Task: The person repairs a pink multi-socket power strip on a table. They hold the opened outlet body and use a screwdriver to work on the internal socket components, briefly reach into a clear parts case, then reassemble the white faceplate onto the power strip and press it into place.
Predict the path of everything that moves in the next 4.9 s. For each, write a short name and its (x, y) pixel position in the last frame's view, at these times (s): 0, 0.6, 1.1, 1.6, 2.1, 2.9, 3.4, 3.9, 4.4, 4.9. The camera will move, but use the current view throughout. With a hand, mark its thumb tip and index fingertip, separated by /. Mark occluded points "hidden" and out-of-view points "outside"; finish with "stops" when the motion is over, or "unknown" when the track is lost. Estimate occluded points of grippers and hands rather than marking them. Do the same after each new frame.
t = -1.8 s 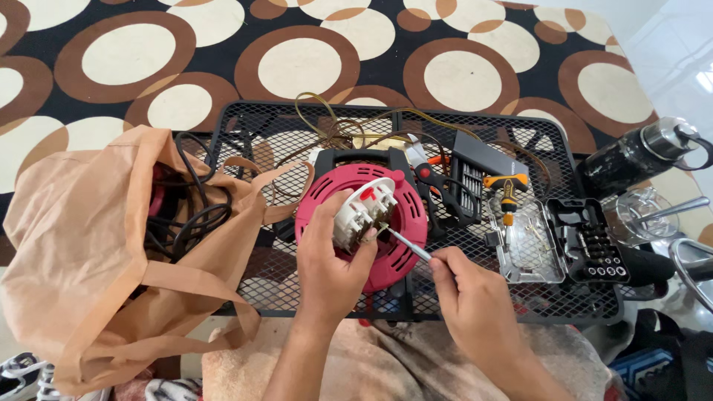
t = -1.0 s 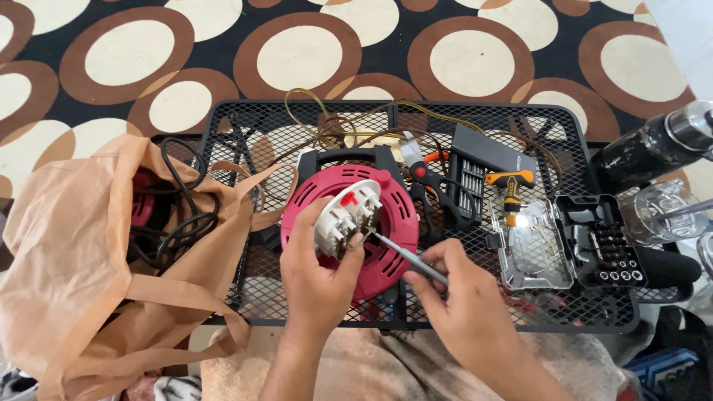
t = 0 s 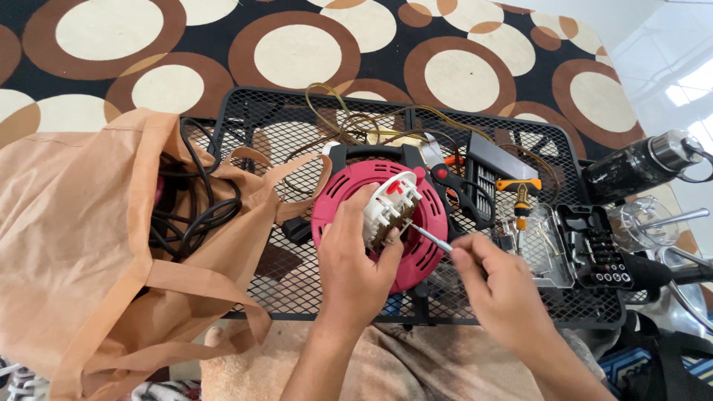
white socket faceplate: (390, 208) (389, 208) (386, 208) (384, 208) (385, 206) (371, 204) (380, 206) stops
slim silver screwdriver: (442, 245) (436, 244) (435, 247) (436, 246) (435, 243) (426, 250) (434, 242) (439, 244) (426, 235) (428, 241)
left hand: (395, 235)/(375, 188) (394, 235)/(379, 191) (393, 233)/(377, 191) (391, 232)/(371, 194) (391, 230)/(371, 195) (381, 227)/(358, 197) (388, 226)/(370, 196) stops
right hand: (456, 253)/(456, 254) (443, 243)/(445, 256) (439, 256)/(443, 257) (437, 255)/(439, 264) (442, 257)/(448, 248) (425, 261)/(437, 252) (439, 256)/(442, 256) (441, 256)/(446, 242) (435, 237)/(435, 248) (438, 253)/(437, 248)

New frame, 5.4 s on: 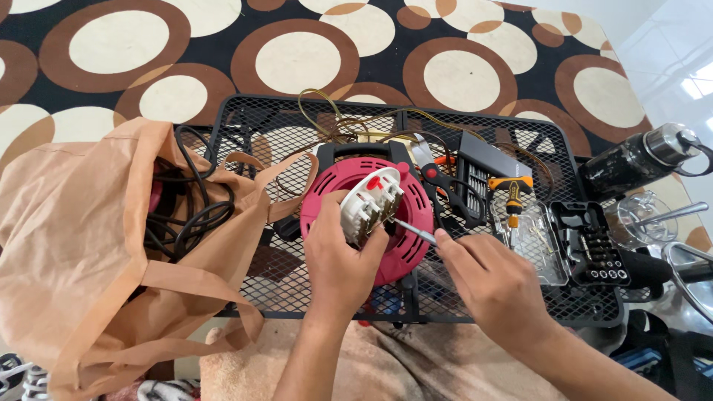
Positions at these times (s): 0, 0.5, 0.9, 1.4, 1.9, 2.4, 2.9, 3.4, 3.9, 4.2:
white socket faceplate: (371, 204) (367, 202) (364, 198) (356, 199) (355, 199) (357, 199) (365, 198) stops
slim silver screwdriver: (428, 237) (428, 238) (572, 233) (540, 219) (534, 210) (487, 238) (399, 235) (390, 235) (383, 233) (390, 231)
left hand: (381, 223)/(359, 197) (377, 225)/(352, 193) (368, 224)/(343, 179) (361, 225)/(338, 205) (357, 227)/(340, 204) (356, 233)/(345, 199) (360, 234)/(358, 199) (360, 235)/(363, 198) (353, 233)/(360, 197) (353, 231)/(360, 197)
right hand: (444, 257)/(440, 235) (443, 251)/(432, 251) (567, 246)/(563, 244) (535, 230)/(538, 215) (528, 227)/(533, 222) (473, 250)/(474, 247) (386, 244)/(387, 237) (381, 242)/(382, 235) (376, 241)/(376, 228) (377, 237)/(379, 228)

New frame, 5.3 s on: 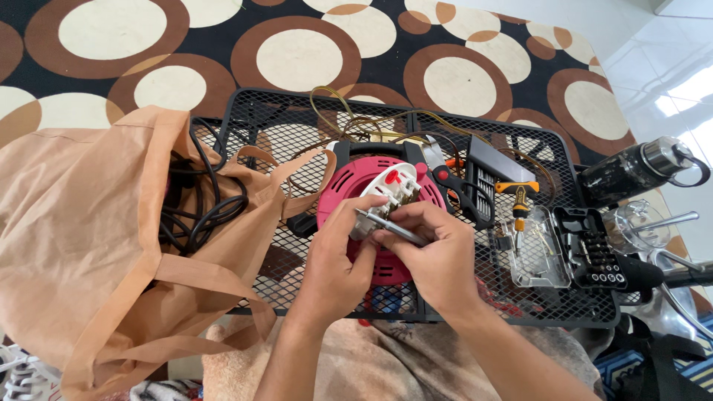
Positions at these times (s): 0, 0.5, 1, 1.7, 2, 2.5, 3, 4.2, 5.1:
white socket faceplate: (387, 197) (385, 198) (385, 197) (365, 193) (363, 193) (374, 195) (373, 196) (381, 196) (382, 196)
slim silver screwdriver: (394, 228) (397, 230) (397, 227) (372, 217) (377, 212) (385, 213) (385, 212) (435, 251) (422, 248)
left hand: (369, 241)/(381, 201) (376, 237)/(379, 199) (376, 233)/(384, 205) (356, 224)/(355, 204) (354, 225)/(352, 203) (363, 227)/(365, 206) (366, 227)/(365, 205) (375, 225)/(376, 201) (377, 224)/(378, 201)
right hand: (383, 236)/(389, 221) (390, 239)/(390, 224) (388, 235)/(397, 215) (366, 229)/(375, 216) (365, 228)/(373, 216) (368, 231)/(390, 211) (368, 230)/(395, 214) (445, 267)/(444, 247) (432, 266)/(428, 245)

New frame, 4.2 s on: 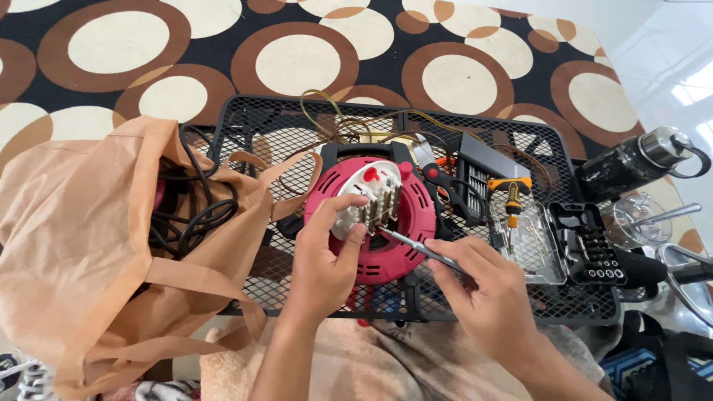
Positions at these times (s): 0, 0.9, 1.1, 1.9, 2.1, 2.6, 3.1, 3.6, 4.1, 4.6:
slim silver screwdriver: (423, 250) (410, 247) (402, 243) (417, 252) (414, 251) (409, 252) (411, 251) (421, 260) (415, 257) (412, 253)
left hand: (362, 225)/(363, 202) (364, 225)/(364, 201) (365, 226)/(366, 202) (366, 230)/(369, 203) (368, 231)/(371, 205) (368, 231)/(368, 205) (370, 231)/(372, 203) stops
right hand: (434, 266)/(433, 246) (420, 265)/(416, 244) (418, 268)/(411, 245) (424, 266)/(432, 258) (422, 266)/(429, 258) (421, 271)/(432, 267) (424, 275)/(426, 257) (416, 272)/(420, 261) (425, 274)/(426, 264) (426, 272)/(425, 250)

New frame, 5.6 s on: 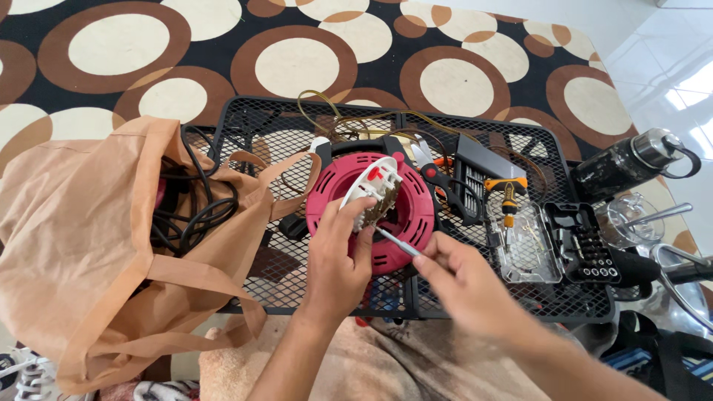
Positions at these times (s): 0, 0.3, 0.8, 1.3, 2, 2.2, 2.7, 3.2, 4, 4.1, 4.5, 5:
slim silver screwdriver: (409, 248) (423, 252) (431, 248) (416, 239) (411, 238) (402, 228) (409, 235) (434, 223) (425, 223) (425, 223) (414, 217) (414, 219)
left hand: (370, 227)/(371, 198) (375, 230)/(373, 197) (377, 231)/(382, 200) (376, 226)/(374, 194) (371, 223)/(365, 186) (370, 224)/(363, 184) (372, 224)/(371, 189) (363, 220)/(358, 185) stops
right hand: (420, 266)/(424, 261) (426, 269)/(429, 256) (435, 264)/(435, 255) (439, 260)/(433, 242) (422, 258)/(420, 242) (434, 254)/(419, 226) (421, 243)/(418, 254) (439, 234)/(441, 220) (429, 234)/(430, 222) (428, 233)/(429, 221) (427, 237)/(425, 218) (425, 218)/(416, 232)

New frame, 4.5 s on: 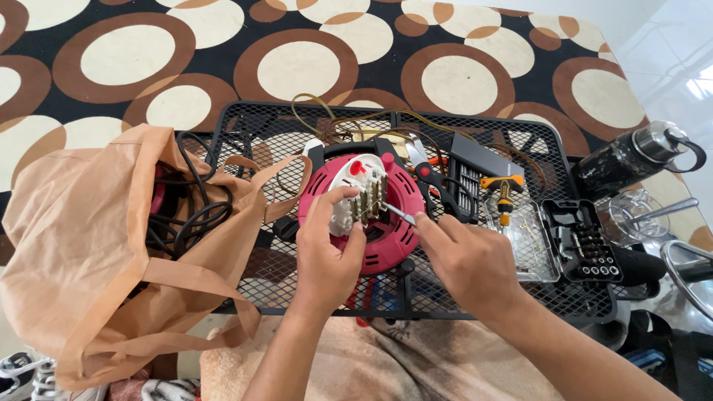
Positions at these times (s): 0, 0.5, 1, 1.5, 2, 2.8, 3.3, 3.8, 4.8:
slim silver screwdriver: (407, 217) (409, 219) (411, 218) (403, 244) (399, 236) (401, 235) (398, 239) (392, 231) (390, 232)
right hand: (419, 237)/(417, 218) (420, 218)/(412, 232) (414, 223)/(414, 223) (410, 254)/(412, 242) (405, 251)/(406, 238) (411, 247)/(420, 244) (409, 252)/(411, 247) (418, 260)/(407, 240) (398, 236)/(397, 248)

